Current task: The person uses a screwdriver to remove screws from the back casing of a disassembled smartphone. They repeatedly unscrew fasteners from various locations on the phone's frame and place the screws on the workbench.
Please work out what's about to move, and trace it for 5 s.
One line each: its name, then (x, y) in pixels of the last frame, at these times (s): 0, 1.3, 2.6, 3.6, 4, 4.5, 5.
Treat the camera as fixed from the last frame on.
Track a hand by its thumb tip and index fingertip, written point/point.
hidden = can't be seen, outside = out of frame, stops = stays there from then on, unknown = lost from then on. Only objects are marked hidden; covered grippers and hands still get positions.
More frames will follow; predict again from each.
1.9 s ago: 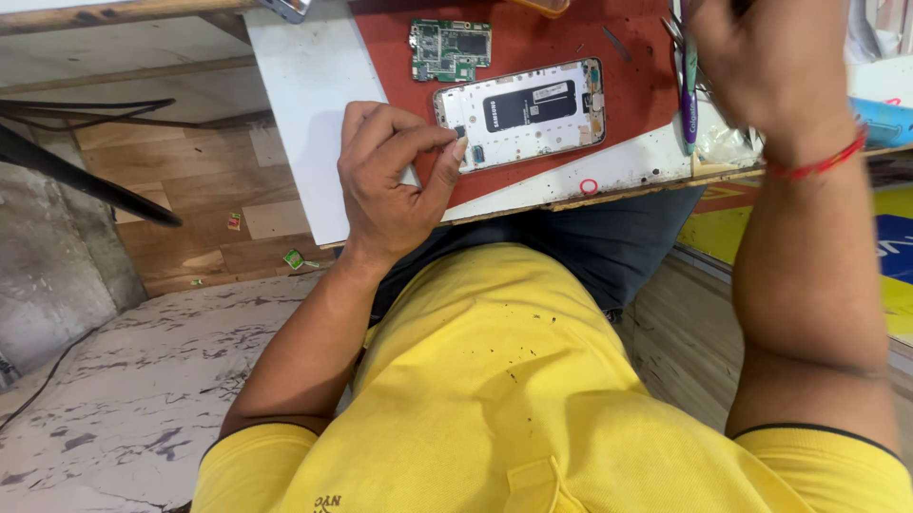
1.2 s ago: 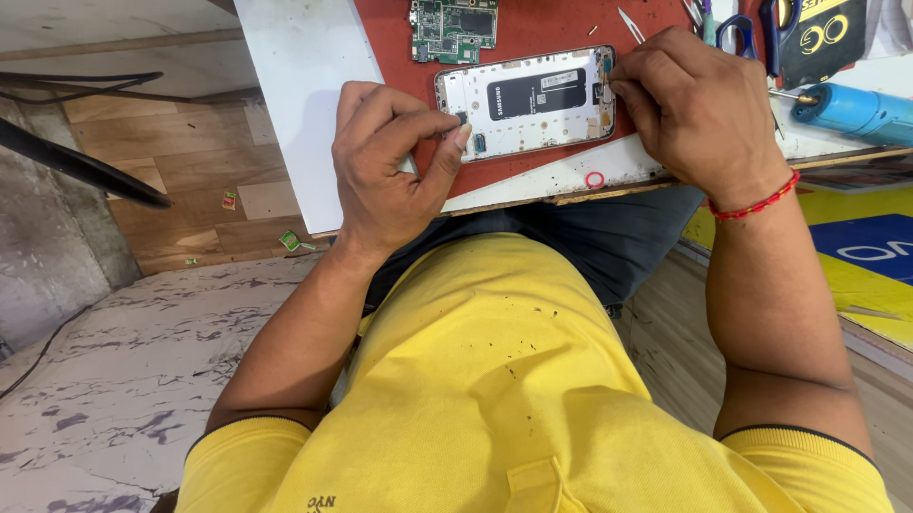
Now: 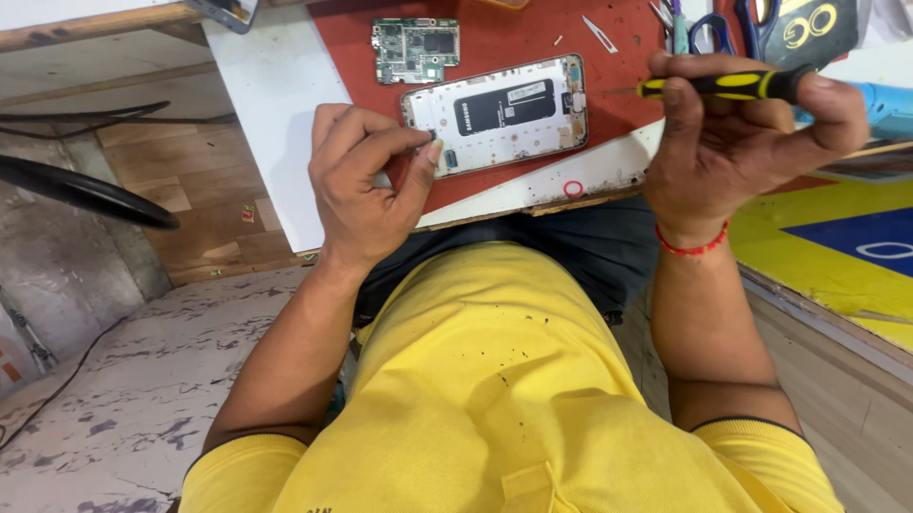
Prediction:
black and yellow screwdriver: (713, 87) (653, 87) (641, 65) hidden hidden hidden hidden
left hand: (435, 145)/(422, 141) (436, 143)/(423, 138) (453, 156)/(419, 121) (438, 155)/(416, 133) (440, 158)/(418, 139) (440, 159)/(416, 140) (442, 147)/(416, 132)
right hand: (674, 78)/(783, 79) (638, 100)/(661, 83) (621, 73)/(651, 52) outside outside unknown

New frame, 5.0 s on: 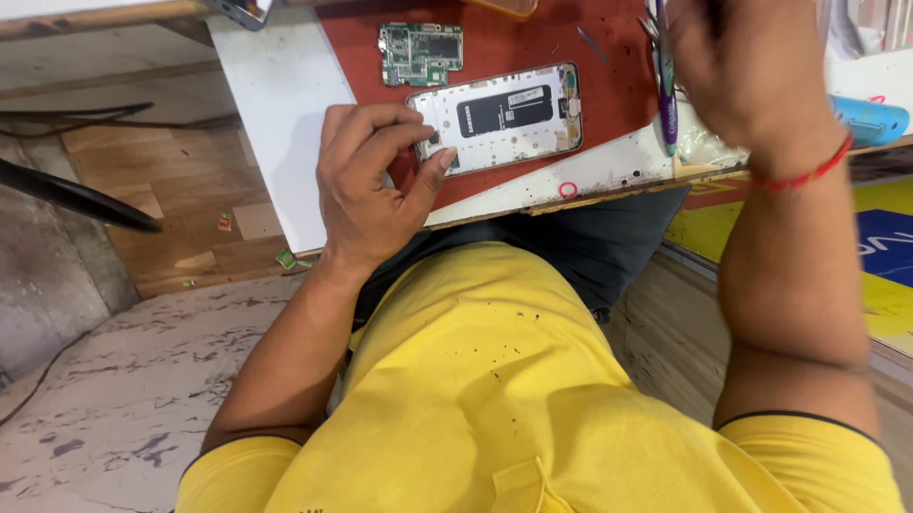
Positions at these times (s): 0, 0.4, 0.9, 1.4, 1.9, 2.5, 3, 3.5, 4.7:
black and yellow screwdriver: hidden hidden hidden (750, 93) (700, 106) (688, 119) (686, 117) (640, 127) (654, 123)
right hand: (659, 43)/(667, 47) (586, 122)/(599, 120) (587, 127)/(591, 119) (717, 83)/(748, 66) (671, 105)/(785, 96) (652, 112)/(752, 116) (647, 112)/(748, 117) (601, 133)/(667, 130) (627, 118)/(657, 84)

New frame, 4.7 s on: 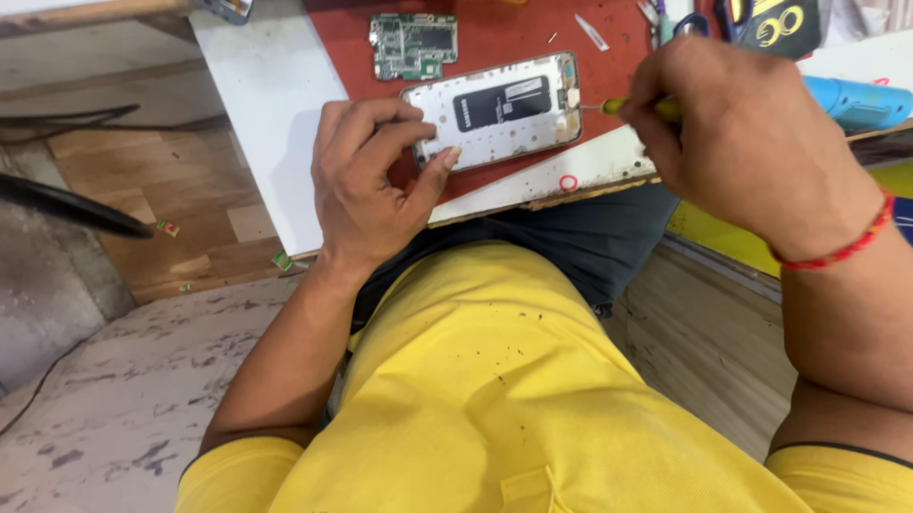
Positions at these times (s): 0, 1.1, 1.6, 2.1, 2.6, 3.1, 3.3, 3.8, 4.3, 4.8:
disassembled Samsung phone frame: (492, 113) (489, 112) (490, 127) (491, 128) (489, 127) (485, 125) (487, 133) (484, 124) stops
black and yellow screwdriver: (656, 108) outside hidden hidden hidden hidden hidden hidden hidden (730, 42)
left hand: (452, 149)/(429, 131) (445, 157)/(422, 138) (445, 165)/(422, 147) (444, 168)/(423, 150) (444, 166)/(424, 149) stops
right hand: (629, 103)/(659, 68) outside outside outside outside outside outside (575, 70)/(579, 71) (579, 73)/(571, 70) (704, 36)/(727, 20)

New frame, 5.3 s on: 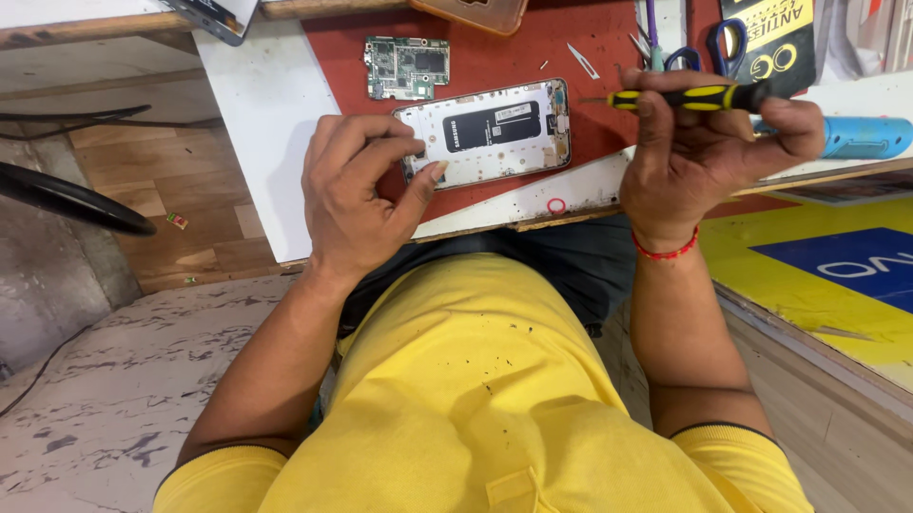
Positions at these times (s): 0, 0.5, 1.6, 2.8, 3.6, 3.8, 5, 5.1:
disassembled Samsung phone frame: (482, 134) (482, 134) (483, 134) (481, 134) (473, 139) (469, 139) (460, 138) (470, 135)
black and yellow screwdriver: (682, 98) (661, 108) (655, 106) (659, 98) (611, 71) (621, 50) (617, 56) (619, 63)
right hand: (644, 89)/(743, 94) (632, 95)/(716, 118) (629, 93)/(714, 118) (630, 86)/(718, 107) (562, 73)/(627, 19) (580, 63)/(635, 30) (594, 47)/(629, 48) (586, 62)/(623, 56)

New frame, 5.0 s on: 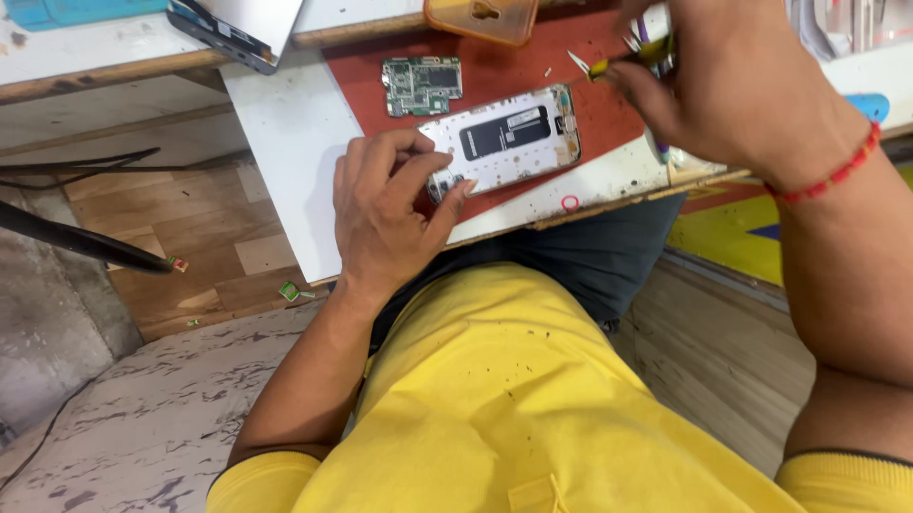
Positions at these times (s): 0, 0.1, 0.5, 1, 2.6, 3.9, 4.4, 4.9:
left hand: (472, 188)/(449, 161) (473, 186)/(448, 162) (474, 184)/(451, 161) (472, 188)/(453, 168) (471, 192)/(453, 174) (472, 190)/(453, 175) (465, 186)/(444, 171) (454, 183)/(425, 161)
right hand: (619, 49)/(654, 48) (613, 64)/(649, 55) (609, 43)/(647, 40) outside outside outside unknown

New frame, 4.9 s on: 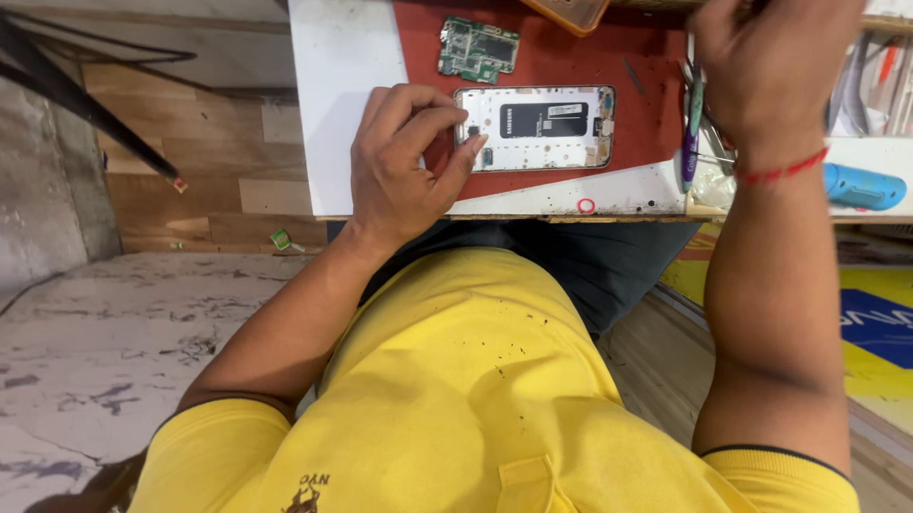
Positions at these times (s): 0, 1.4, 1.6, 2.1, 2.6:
disassembled Samsung phone frame: (535, 127) (513, 137) (528, 152) (531, 140) (528, 138)
left hand: (484, 148)/(461, 118) (455, 182)/(465, 81) (468, 189)/(474, 84) (479, 182)/(460, 113) (468, 169)/(442, 123)
right hand: (702, 29)/(705, 32) (652, 115)/(649, 113) (645, 104)/(651, 103) (681, 103)/(672, 95) (659, 107)/(661, 107)

